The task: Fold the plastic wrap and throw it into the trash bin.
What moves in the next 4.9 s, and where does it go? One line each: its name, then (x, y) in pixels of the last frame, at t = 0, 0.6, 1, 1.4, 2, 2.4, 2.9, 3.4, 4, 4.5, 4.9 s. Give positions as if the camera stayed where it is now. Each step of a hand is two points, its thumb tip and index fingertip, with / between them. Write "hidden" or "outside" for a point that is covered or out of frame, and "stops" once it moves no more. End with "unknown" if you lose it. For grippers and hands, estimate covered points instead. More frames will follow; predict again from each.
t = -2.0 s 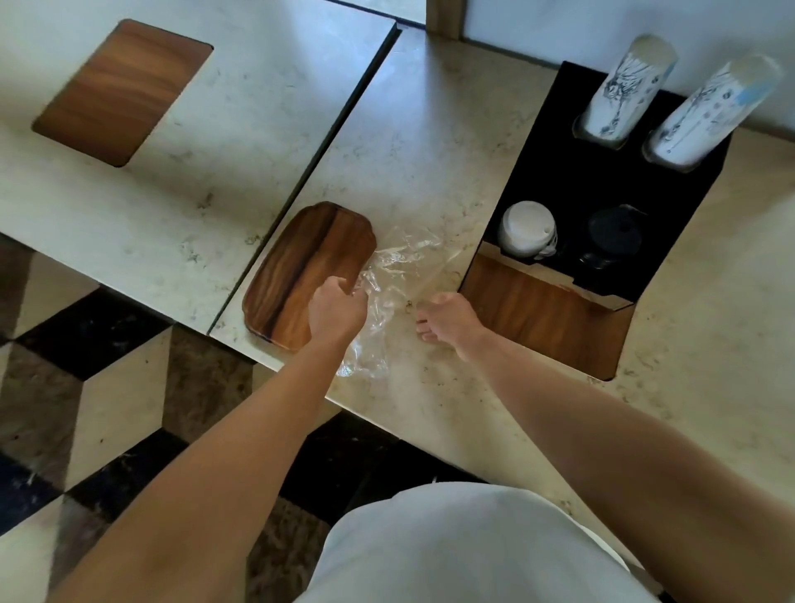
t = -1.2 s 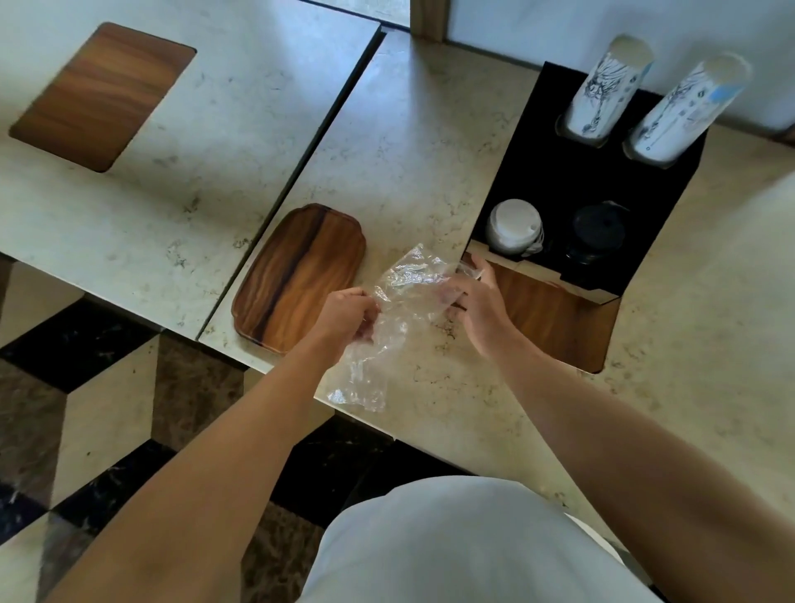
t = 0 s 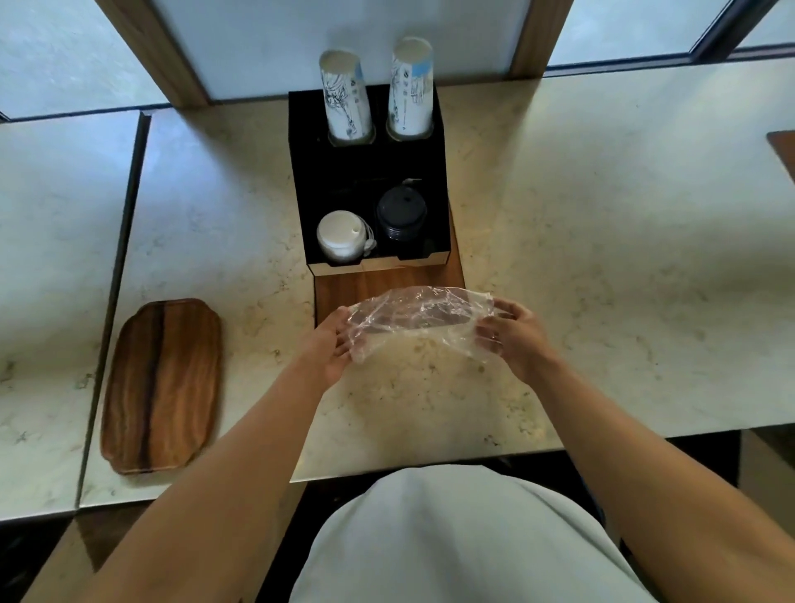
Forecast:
clear plastic wrap: (417, 321) (410, 324) (408, 329) (394, 333) (393, 345) (390, 334) (389, 303) (397, 302) (395, 292) (391, 281) (388, 300)
left hand: (350, 311)/(356, 320) (329, 315)/(341, 318) (328, 309)/(330, 326) (306, 314)/(307, 330) (328, 315)/(327, 304) (377, 327)/(381, 324) (370, 320)/(370, 315) (369, 314)/(372, 312) (361, 320)/(366, 304) (373, 359)/(379, 328) (384, 327)/(379, 320)
right hand: (479, 324)/(487, 306) (481, 299)/(473, 318) (490, 292)/(484, 306) (481, 289)/(477, 291) (458, 271)/(455, 273) (434, 256)/(432, 253) (426, 286)/(429, 285) (422, 315)/(416, 321) (436, 306)/(419, 296) (428, 313)/(422, 314) (423, 323)/(424, 330)

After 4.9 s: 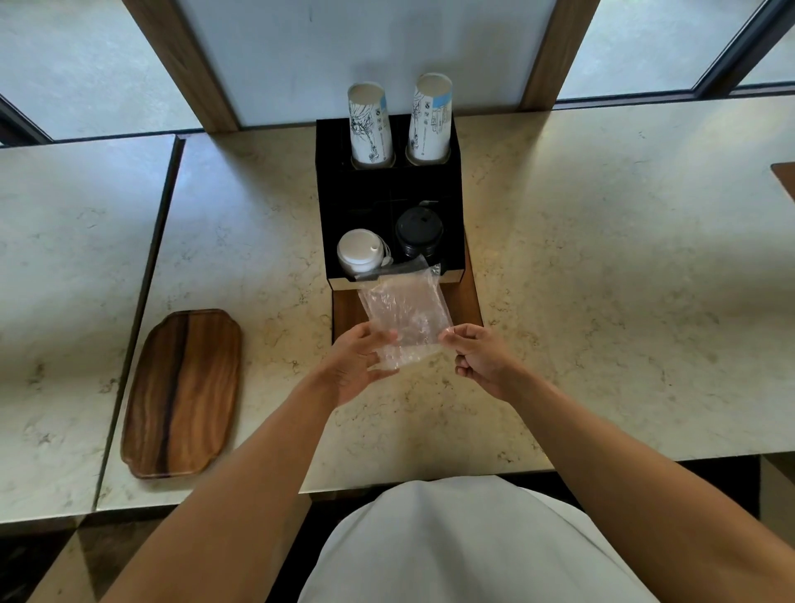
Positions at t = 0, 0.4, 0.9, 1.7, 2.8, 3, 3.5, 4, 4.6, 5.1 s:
clear plastic wrap: (405, 313) (407, 329) (414, 334) (409, 312) (417, 353) (414, 370) (410, 340) (410, 327) (409, 317) (413, 344)
left hand: (402, 338)/(396, 333) (384, 338)/(390, 342) (386, 341)/(397, 347) (372, 355)/(381, 332) (406, 345)/(384, 336) (417, 367)/(419, 355) (408, 342)/(403, 341) (396, 332)/(404, 327) (390, 338)/(402, 321) (392, 322)/(401, 343)
right hand: (439, 337)/(439, 344) (434, 330)/(427, 344) (436, 338)/(431, 337) (443, 330)/(431, 307) (435, 330)/(436, 334) (425, 339)/(423, 341) (420, 333)/(419, 338) (426, 331)/(415, 320) (436, 304)/(417, 320) (422, 338)/(414, 332)

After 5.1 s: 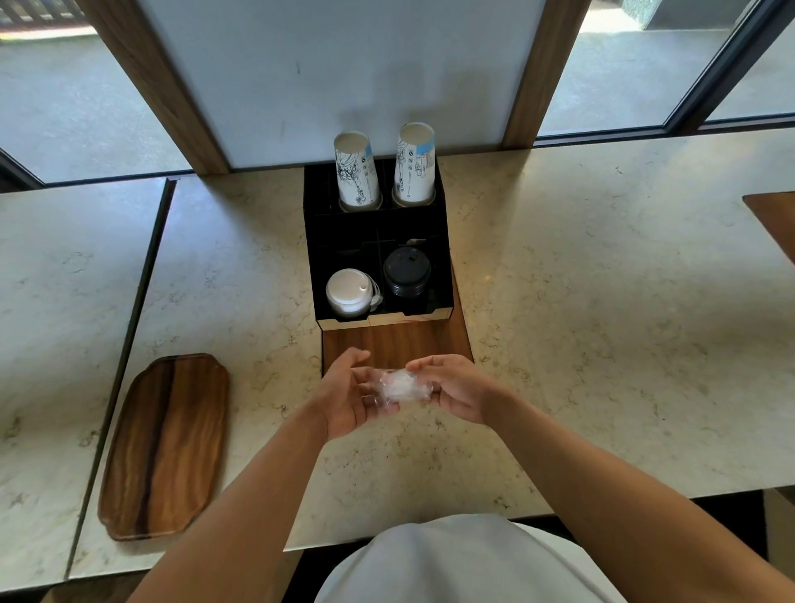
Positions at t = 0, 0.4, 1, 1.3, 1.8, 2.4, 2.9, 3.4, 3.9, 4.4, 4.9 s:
clear plastic wrap: (404, 387) (405, 407) (393, 378) (392, 378) (428, 378) (544, 421) (702, 544) outside outside (657, 597) (588, 564)
left hand: (382, 366)/(391, 387) (412, 412)/(407, 385) (406, 398)/(392, 376) (407, 391)/(394, 378) (412, 375)/(419, 375) (530, 421)/(531, 424) (681, 527)/(680, 530) outside outside (646, 570)/(650, 579) (573, 543)/(578, 551)
right hand: (412, 381)/(404, 374) (416, 395)/(396, 385) (408, 372)/(410, 354) (406, 383)/(402, 388) (444, 380)/(437, 377) (566, 433)/(563, 431) (722, 555)/(715, 549) outside outside outside (592, 580)/(592, 580)

